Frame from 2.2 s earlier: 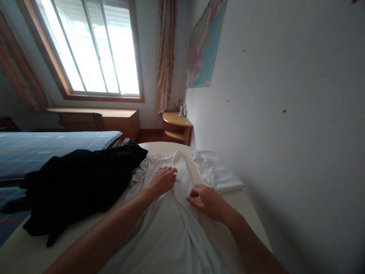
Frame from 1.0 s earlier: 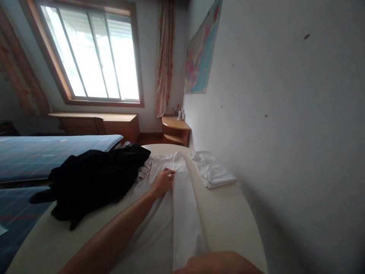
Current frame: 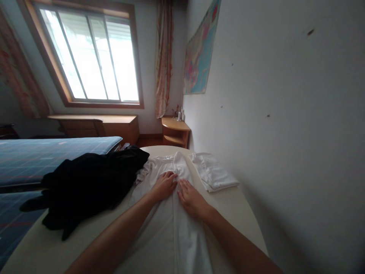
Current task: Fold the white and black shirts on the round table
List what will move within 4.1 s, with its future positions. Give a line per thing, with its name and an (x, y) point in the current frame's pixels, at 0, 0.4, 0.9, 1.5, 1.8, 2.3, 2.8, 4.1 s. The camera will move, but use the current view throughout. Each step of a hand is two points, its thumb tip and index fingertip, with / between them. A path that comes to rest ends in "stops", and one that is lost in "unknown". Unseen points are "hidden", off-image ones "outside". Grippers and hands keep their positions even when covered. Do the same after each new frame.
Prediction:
white short-sleeved shirt: (169, 211) (174, 202) (177, 199) (168, 203) stops
left hand: (175, 182)/(178, 176) (179, 172)/(181, 167) (181, 169)/(183, 167) (217, 263)/(222, 251) (218, 259)/(217, 255) outside (221, 258)/(222, 259) (197, 273)/(192, 269)
right hand: (179, 192)/(179, 182) (181, 182)/(182, 173) (186, 181)/(182, 175) (186, 185)/(182, 178) (186, 185)/(182, 178) (186, 186)/(182, 179) (185, 186)/(182, 179) (181, 191)/(175, 192)

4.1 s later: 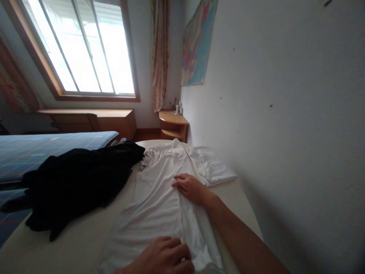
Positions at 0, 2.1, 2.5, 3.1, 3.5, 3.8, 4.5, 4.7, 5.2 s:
white short-sleeved shirt: (164, 198) (166, 204) (169, 211) (165, 205) (163, 203) stops
left hand: (193, 273)/(187, 268) (182, 269)/(196, 239) unknown
right hand: (177, 187)/(171, 188) (177, 196)/(180, 181) (180, 189)/(183, 188) (158, 164)/(158, 160) (162, 164)/(158, 162) (158, 164)/(157, 163) (148, 167)/(145, 163) (148, 174)/(143, 169) (148, 171)/(147, 163)

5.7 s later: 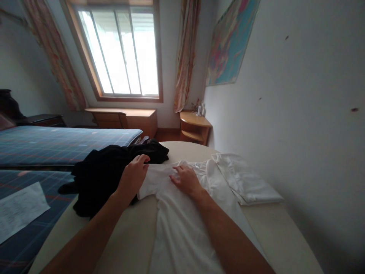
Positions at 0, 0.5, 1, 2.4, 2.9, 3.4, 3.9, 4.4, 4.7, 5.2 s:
left hand: (147, 165)/(149, 162) (167, 173)/(166, 168) (155, 203)/(159, 194) (155, 199)/(164, 195) (155, 200)/(165, 198) (154, 199)/(164, 196) (162, 197)/(169, 194) (170, 196)/(173, 197) (170, 202)/(178, 200) (164, 195)/(166, 185)
right hand: (170, 177)/(172, 168) (176, 168)/(173, 169) (172, 179)/(173, 180) (172, 179)/(172, 169) (160, 166)/(164, 167) (166, 164)/(165, 158) (178, 173)/(174, 162) (181, 173)/(183, 175) (180, 173)/(180, 169) (171, 177)/(173, 167)

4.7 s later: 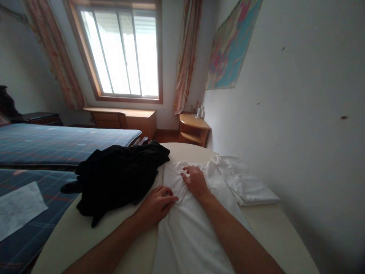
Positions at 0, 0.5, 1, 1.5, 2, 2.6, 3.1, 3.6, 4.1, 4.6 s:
white short-sleeved shirt: (191, 215) (190, 213) (189, 212) (189, 212) (190, 212) (190, 214) (191, 212) (202, 212) (202, 212) (192, 203)
left hand: (173, 203)/(180, 201) (167, 195)/(168, 185) (161, 198)/(166, 188) (159, 198)/(166, 188) (161, 198)/(168, 188) (168, 204)/(182, 203) (164, 201)/(175, 195) (183, 221)/(196, 219) (188, 242)/(199, 220) (177, 217)/(182, 202)
right hand: (182, 174)/(182, 170) (173, 178)/(175, 168) (175, 177)/(179, 167) (181, 174)/(184, 167) (172, 174)/(169, 170) (172, 181)/(170, 169) (177, 172)/(176, 161) (192, 170)/(190, 164) (183, 181)/(185, 173) (176, 169)/(181, 161)

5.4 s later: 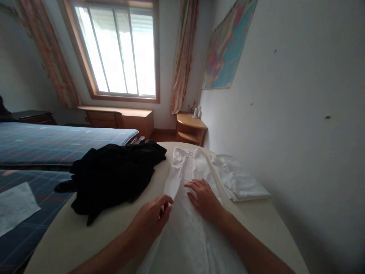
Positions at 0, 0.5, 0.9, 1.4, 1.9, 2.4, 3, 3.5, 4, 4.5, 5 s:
white short-sleeved shirt: (187, 205) (188, 207) (191, 210) (195, 209) stops
left hand: (168, 208)/(172, 207) (162, 225)/(171, 215) (177, 245)/(182, 223) (185, 259)/(191, 246) (179, 261)/(190, 236) (172, 254)/(182, 225) outside/(192, 273) outside outside outside/(211, 262) outside/(201, 242)
right hand: (189, 193)/(183, 187) (185, 198)/(178, 189) (183, 196)/(178, 196) (191, 191)/(185, 192) (183, 190)/(184, 178) (190, 194)/(187, 186) (191, 209)/(184, 198) (190, 204)/(186, 206) (195, 229)/(191, 230) (194, 200)/(191, 197) (180, 177)/(183, 179)

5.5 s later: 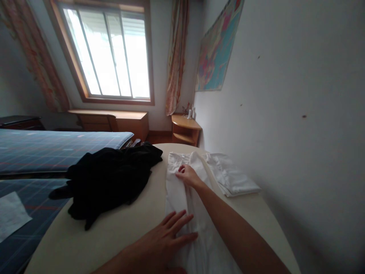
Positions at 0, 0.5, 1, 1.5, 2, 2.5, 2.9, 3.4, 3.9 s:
white short-sleeved shirt: (191, 208) (192, 208) (194, 209) (195, 209) (194, 209) (196, 210) (193, 205) (187, 200) (187, 198)
left hand: outside/(199, 237) (187, 271)/(203, 256) (198, 264)/(199, 260) (198, 256)/(195, 256) outside/(207, 242) (187, 240)/(198, 220) (186, 235)/(194, 211) (182, 236)/(191, 211) (182, 242)/(192, 210)
right hand: (177, 174)/(178, 171) (184, 176)/(182, 176) (185, 179)/(182, 178) (186, 179)/(183, 178) (187, 181)/(184, 177) (185, 185)/(185, 184) (181, 169)/(180, 165) (179, 162)/(177, 158) (160, 172)/(164, 163)

